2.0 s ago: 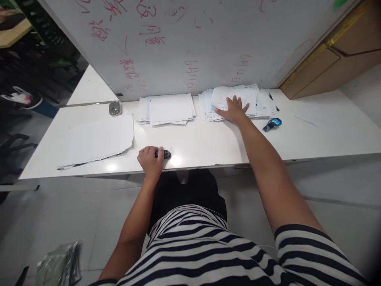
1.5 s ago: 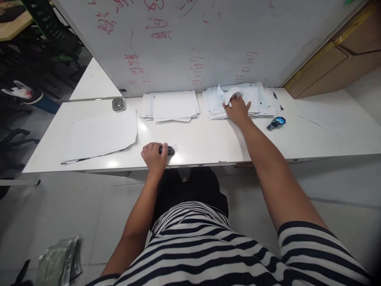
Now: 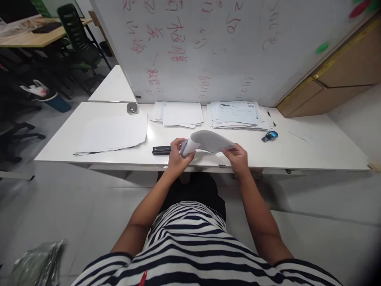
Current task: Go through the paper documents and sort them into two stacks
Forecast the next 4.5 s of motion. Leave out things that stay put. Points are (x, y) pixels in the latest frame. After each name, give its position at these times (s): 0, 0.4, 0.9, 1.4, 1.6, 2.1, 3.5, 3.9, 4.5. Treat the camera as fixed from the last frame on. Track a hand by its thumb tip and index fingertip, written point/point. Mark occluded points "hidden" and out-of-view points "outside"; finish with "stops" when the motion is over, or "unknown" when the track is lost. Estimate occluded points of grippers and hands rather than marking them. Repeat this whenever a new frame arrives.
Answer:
black stapler: (162, 150) (162, 150) (168, 150) (167, 149) (169, 150) (170, 150) (169, 147) stops
printed sheets with white table page: (207, 142) (205, 147) (204, 160) (199, 156) (202, 157) (200, 157) (184, 112) stops
left hand: (194, 154)/(182, 140) (187, 161)/(181, 150) (171, 152)/(170, 147) (172, 151)/(171, 147) (172, 152)/(171, 148) (172, 153)/(172, 147) (173, 149)/(170, 144) stops
right hand: (224, 149)/(227, 146) (216, 153)/(217, 148) (220, 165)/(220, 161) (216, 162)/(215, 158) (216, 161)/(215, 157) (218, 161)/(215, 156) (270, 137)/(276, 130) unknown

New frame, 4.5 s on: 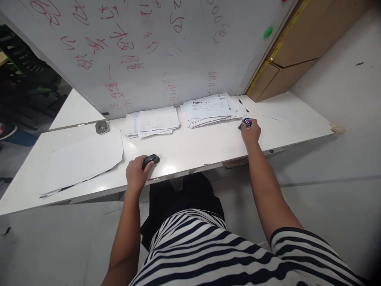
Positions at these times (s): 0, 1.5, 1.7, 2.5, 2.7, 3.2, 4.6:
black stapler: (149, 160) (149, 160) (149, 160) (143, 164) (139, 167) (139, 167) (146, 159)
pale blue PONY form set: (208, 107) (211, 108) (209, 106) (190, 129) (175, 165) (198, 152) (192, 162)
left hand: (152, 162)/(148, 157) (151, 162)/(147, 157) (151, 162)/(147, 157) (155, 161)/(154, 152) (160, 168)/(170, 157) (173, 165)/(179, 158) (154, 160)/(149, 153)
right hand: (244, 124)/(247, 120) (212, 119)/(209, 117) (209, 113)/(210, 113) (208, 146)/(203, 141) (192, 177)/(186, 175) (213, 152)/(223, 131) (204, 164)/(204, 161)

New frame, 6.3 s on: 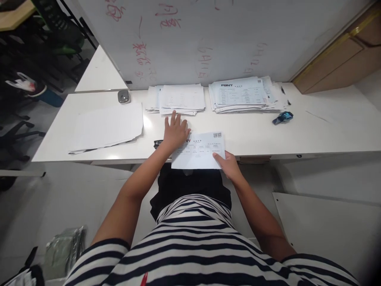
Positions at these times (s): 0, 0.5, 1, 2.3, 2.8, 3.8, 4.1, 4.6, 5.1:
black stapler: (160, 144) (174, 144) (175, 144) (176, 143) (176, 143) (176, 145) (175, 144) stops
blue smartwatch: (283, 118) (283, 118) (283, 118) (284, 112) (278, 115) (270, 124) (268, 120) stops
pale blue PONY form set: (199, 150) (218, 143) (183, 98) (187, 98) stops
left hand: (190, 130)/(189, 122) (166, 132)/(171, 130) (169, 138)/(168, 144) (169, 138)/(170, 142) (169, 138)/(170, 142) (169, 139)/(169, 143) stops
right hand: (214, 153)/(212, 150) (233, 145)/(232, 142) (207, 97)/(212, 91) (273, 112)/(299, 101) (267, 115)/(296, 99) (263, 119)/(271, 118) (272, 119)/(276, 117) (232, 106)/(233, 97) (232, 107)/(231, 106)

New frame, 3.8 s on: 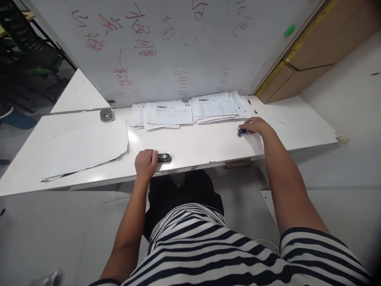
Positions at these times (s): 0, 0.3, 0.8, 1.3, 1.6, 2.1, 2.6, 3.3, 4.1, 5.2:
black stapler: (163, 158) (162, 158) (160, 159) (159, 159) (160, 159) (160, 159) (162, 158) (160, 157) (146, 163) (146, 163)
PONY sheets with white text page: hidden hidden hidden hidden hidden hidden hidden (208, 103) (195, 153) (181, 152)
left hand: (155, 153)/(156, 157) (155, 153)/(156, 157) (155, 153)/(155, 158) (154, 153)/(155, 159) (155, 153)/(155, 159) (154, 153)/(155, 158) (154, 153)/(156, 157) (154, 152)/(155, 157) (165, 164)/(169, 171) (164, 163)/(159, 161)
right hand: (237, 127)/(244, 125) (244, 126)/(247, 124) (210, 118)/(210, 110) (210, 119)/(209, 118) (209, 118)/(207, 118) (207, 118)/(209, 110) (198, 117)/(210, 108) (207, 110)/(207, 107) (221, 160)/(214, 148) (210, 168)/(211, 159)

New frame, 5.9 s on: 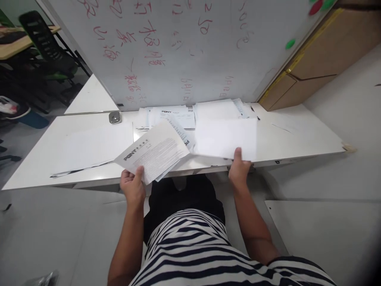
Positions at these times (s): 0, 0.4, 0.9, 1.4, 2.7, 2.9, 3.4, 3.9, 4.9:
black stapler: (150, 162) (150, 162) (150, 162) (150, 162) (150, 162) (157, 160) (159, 158) stops
PONY sheets with white text page: (154, 152) (143, 162) (165, 177) (195, 168) (188, 174) (197, 169) (186, 167) (184, 171) (186, 173)
pale blue PONY table sheets: (226, 138) (222, 108) (217, 111) stops
left hand: (142, 166)/(135, 165) (134, 175)/(128, 172) (160, 178)/(155, 176) (176, 162)/(173, 160) (173, 166)/(171, 161) (162, 162)/(159, 155) (167, 161)/(161, 155) (167, 161)/(165, 155) (149, 144)/(149, 134)
right hand: (237, 150)/(240, 144) (209, 119)/(213, 110) (208, 163)/(205, 135) (243, 156)/(218, 148) (216, 176)/(214, 171) (221, 176)/(219, 173) (211, 176)/(210, 173) (206, 176)/(205, 172) (206, 176)/(205, 174)

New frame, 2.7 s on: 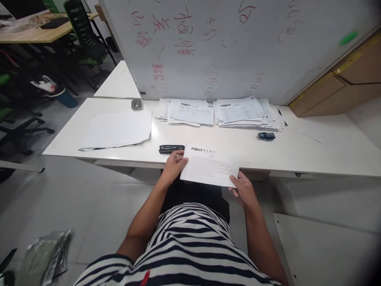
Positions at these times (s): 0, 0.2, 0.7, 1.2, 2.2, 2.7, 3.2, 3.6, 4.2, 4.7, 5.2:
black stapler: (171, 149) (176, 149) (175, 148) (177, 150) (176, 150) (179, 152) stops
PONY sheets with white text page: (210, 165) (216, 164) (206, 160) (202, 164) (204, 166) (225, 149) (185, 108) (186, 101) stops
left hand: (187, 157)/(186, 153) (178, 152)/(175, 145) (181, 152)/(176, 146) (182, 152)/(180, 146) (168, 132)/(169, 123) (181, 155)/(177, 146) stops
right hand: (230, 175)/(228, 170) (234, 177)/(233, 173) (224, 174)/(223, 171) (218, 174)/(218, 170) (218, 174)/(217, 172) (244, 163)/(243, 160) (206, 116)/(212, 111) (209, 122)/(215, 116) (202, 121)/(206, 111) (200, 122)/(202, 114) (223, 119)/(229, 114)

